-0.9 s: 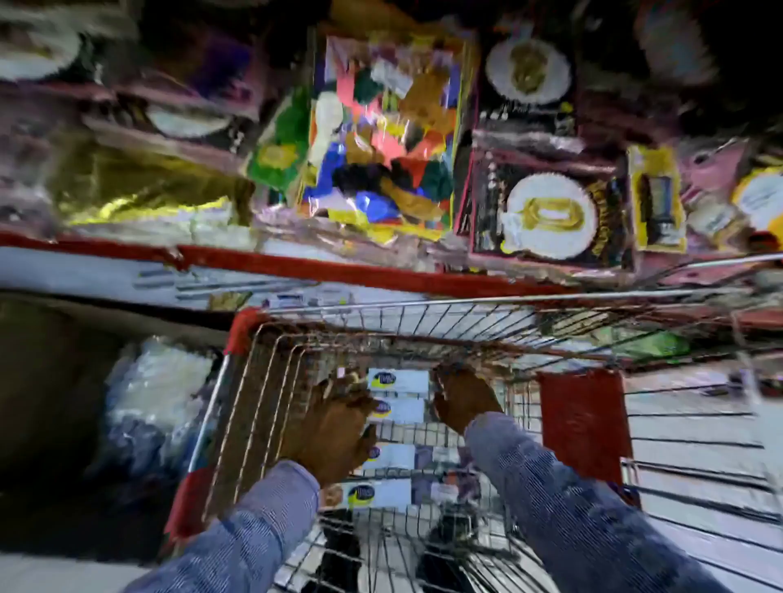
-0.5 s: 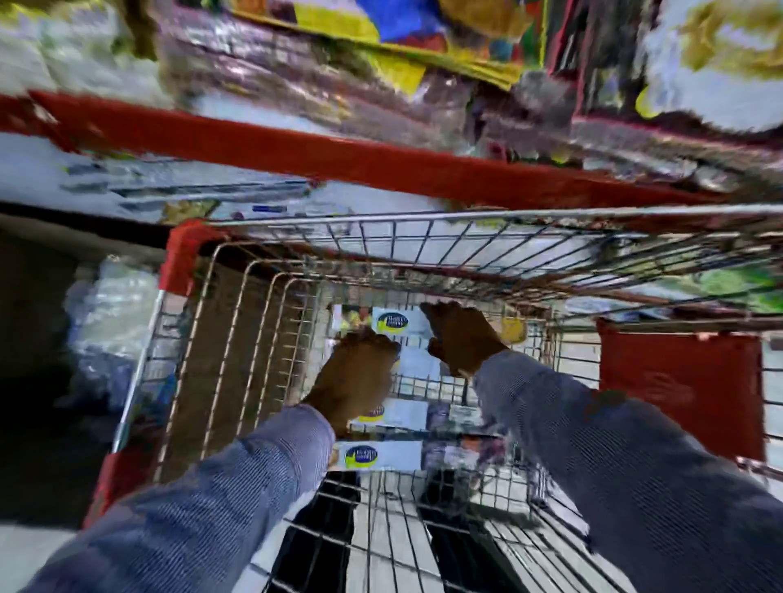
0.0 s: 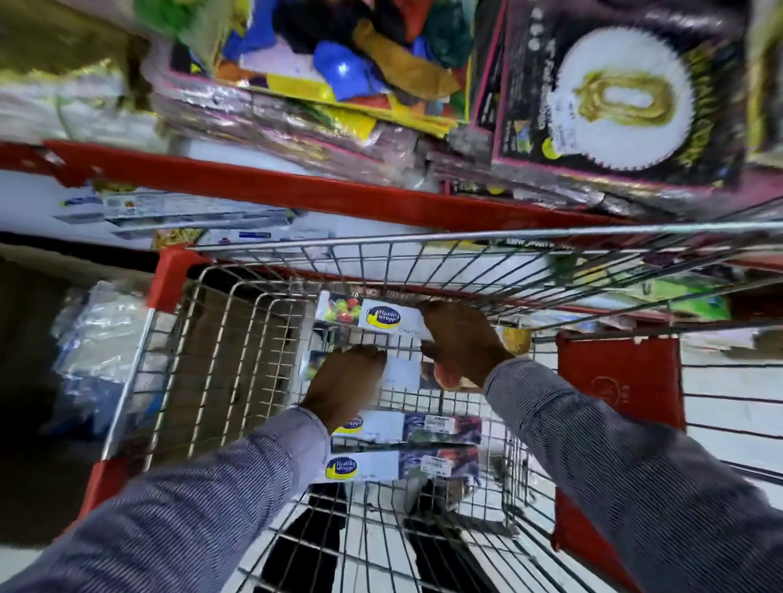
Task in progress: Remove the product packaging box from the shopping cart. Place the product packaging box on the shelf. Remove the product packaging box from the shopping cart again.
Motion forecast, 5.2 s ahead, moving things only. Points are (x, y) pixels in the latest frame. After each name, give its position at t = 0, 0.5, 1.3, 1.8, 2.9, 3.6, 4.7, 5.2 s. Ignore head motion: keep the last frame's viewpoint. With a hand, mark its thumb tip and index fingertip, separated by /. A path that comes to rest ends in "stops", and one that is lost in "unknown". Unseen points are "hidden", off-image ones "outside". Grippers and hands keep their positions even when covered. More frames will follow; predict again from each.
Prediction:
white food wrap box with fruit pictures: (422, 324) (481, 147) hidden hidden hidden hidden hidden hidden
white food wrap box with fruit pictures: (398, 372) (421, 379) hidden hidden hidden hidden hidden hidden
white and purple food wrap box: (398, 428) (398, 428) (398, 428) (398, 428) (398, 428) (398, 428) (429, 373) hidden
white and purple food wrap box: (391, 465) (391, 465) (391, 465) (391, 465) (391, 465) (391, 465) (376, 456) (383, 443)
left hand: (347, 392)/(365, 369) (281, 511)/(331, 334) unknown
right hand: (424, 342)/(422, 306) (512, 237)/(518, 58) unknown

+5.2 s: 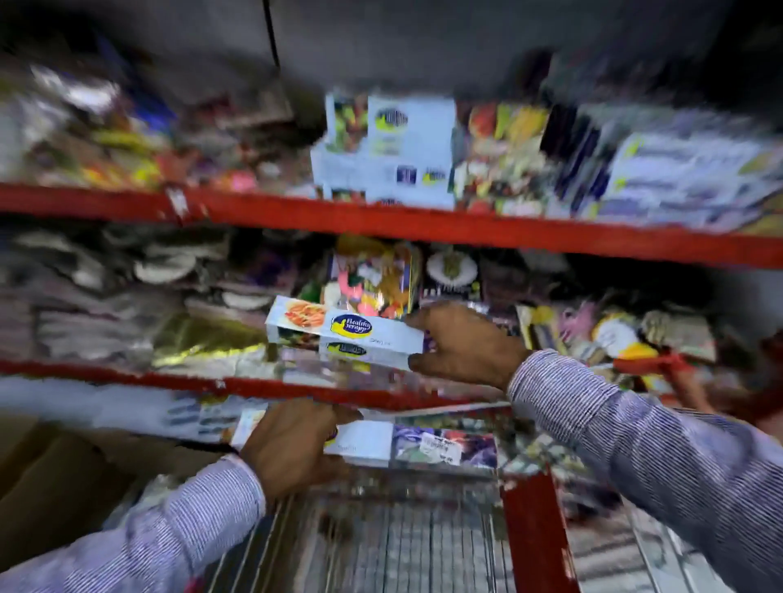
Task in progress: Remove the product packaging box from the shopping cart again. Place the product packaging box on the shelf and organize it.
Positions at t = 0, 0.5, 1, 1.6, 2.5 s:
white and purple food wrap box: (383, 339) (417, 120) (429, 131) (443, 106) (443, 106)
white and purple food wrap box: (367, 443) (403, 186) (400, 133) (442, 117) (442, 129)
left hand: (351, 475)/(355, 426) (388, 224)/(397, 172) (387, 166)/(398, 122) (428, 142)/(427, 106) (416, 155)/(408, 108)
right hand: (404, 361)/(405, 339) (440, 135)/(439, 122) (459, 127)/(465, 124) (469, 124)/(476, 111) (460, 160)/(476, 103)

